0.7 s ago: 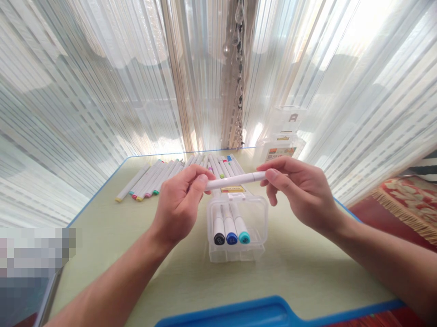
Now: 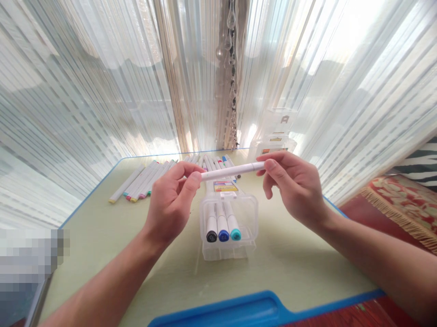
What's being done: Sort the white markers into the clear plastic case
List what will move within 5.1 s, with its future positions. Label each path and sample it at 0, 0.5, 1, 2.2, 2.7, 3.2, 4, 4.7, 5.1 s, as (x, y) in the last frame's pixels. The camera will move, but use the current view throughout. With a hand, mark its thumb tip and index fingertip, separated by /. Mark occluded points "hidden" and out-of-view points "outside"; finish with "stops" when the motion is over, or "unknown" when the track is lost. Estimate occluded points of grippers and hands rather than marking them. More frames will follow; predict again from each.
white marker with purple ends: (231, 171) (230, 170) (229, 170) (230, 172) (230, 172) (231, 173) (233, 180) (234, 184) (234, 184)
left hand: (200, 174)/(205, 180) (205, 174)/(204, 179) (204, 174)/(202, 178) (203, 170)/(201, 184) (206, 174)/(205, 178) (206, 176)/(204, 179) (208, 179)/(208, 183) (212, 181)/(211, 186) (211, 182)/(210, 187)
right hand: (266, 160)/(258, 163) (264, 160)/(256, 164) (264, 160)/(256, 166) (263, 161)/(255, 169) (263, 164)/(255, 167) (262, 167)/(255, 169) (258, 172)/(253, 180) (254, 176)/(251, 188) (254, 176)/(251, 188)

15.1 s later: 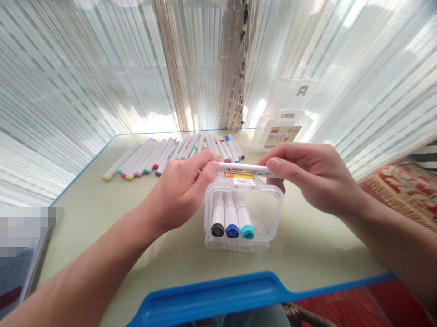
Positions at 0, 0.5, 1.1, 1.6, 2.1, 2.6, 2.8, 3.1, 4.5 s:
white marker with purple ends: (242, 169) (243, 169) (242, 169) (243, 169) (242, 169) (242, 169) (243, 169) (242, 169) (243, 156)
left hand: (218, 164)/(220, 177) (219, 164)/(220, 178) (218, 164)/(221, 178) (219, 165)/(221, 178) (219, 164)/(220, 177) (219, 164)/(220, 177) (219, 164)/(220, 177) (221, 165)/(220, 177) (212, 158)/(216, 163)
right hand: (264, 163)/(262, 177) (266, 163)/(262, 176) (265, 163)/(263, 177) (264, 163)/(262, 177) (266, 162)/(262, 176) (265, 164)/(263, 177) (264, 163)/(263, 177) (263, 161)/(260, 174) (273, 151)/(265, 154)

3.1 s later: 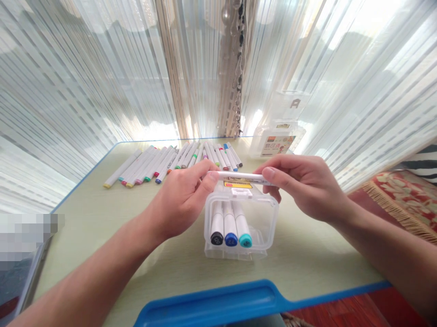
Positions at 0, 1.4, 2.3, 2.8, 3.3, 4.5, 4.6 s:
white marker with purple ends: (240, 177) (241, 165) (237, 154) (239, 164) (238, 156) (242, 168) (242, 168)
left hand: (220, 173)/(219, 184) (212, 166)/(215, 171) (202, 156)/(205, 158) (218, 168)/(206, 167) (204, 158)/(207, 159) (219, 168)/(213, 168) (219, 168)/(214, 168)
right hand: (259, 170)/(257, 182) (269, 160)/(262, 163) (277, 150)/(268, 148) (263, 168)/(266, 165) (278, 151)/(266, 151) (258, 171)/(258, 171) (259, 170)/(258, 171)

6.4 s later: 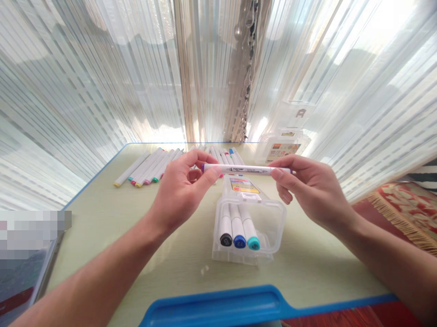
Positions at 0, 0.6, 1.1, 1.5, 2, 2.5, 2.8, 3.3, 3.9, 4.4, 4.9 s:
right hand: (270, 171)/(270, 173) (267, 174)/(268, 177) (268, 171)/(268, 173) (278, 165)/(268, 166) (279, 165)/(269, 162) (274, 168)/(266, 165) (274, 168)/(266, 166) (274, 168)/(266, 166) (274, 168)/(266, 165) (271, 170)/(266, 166) (270, 173)/(263, 173)

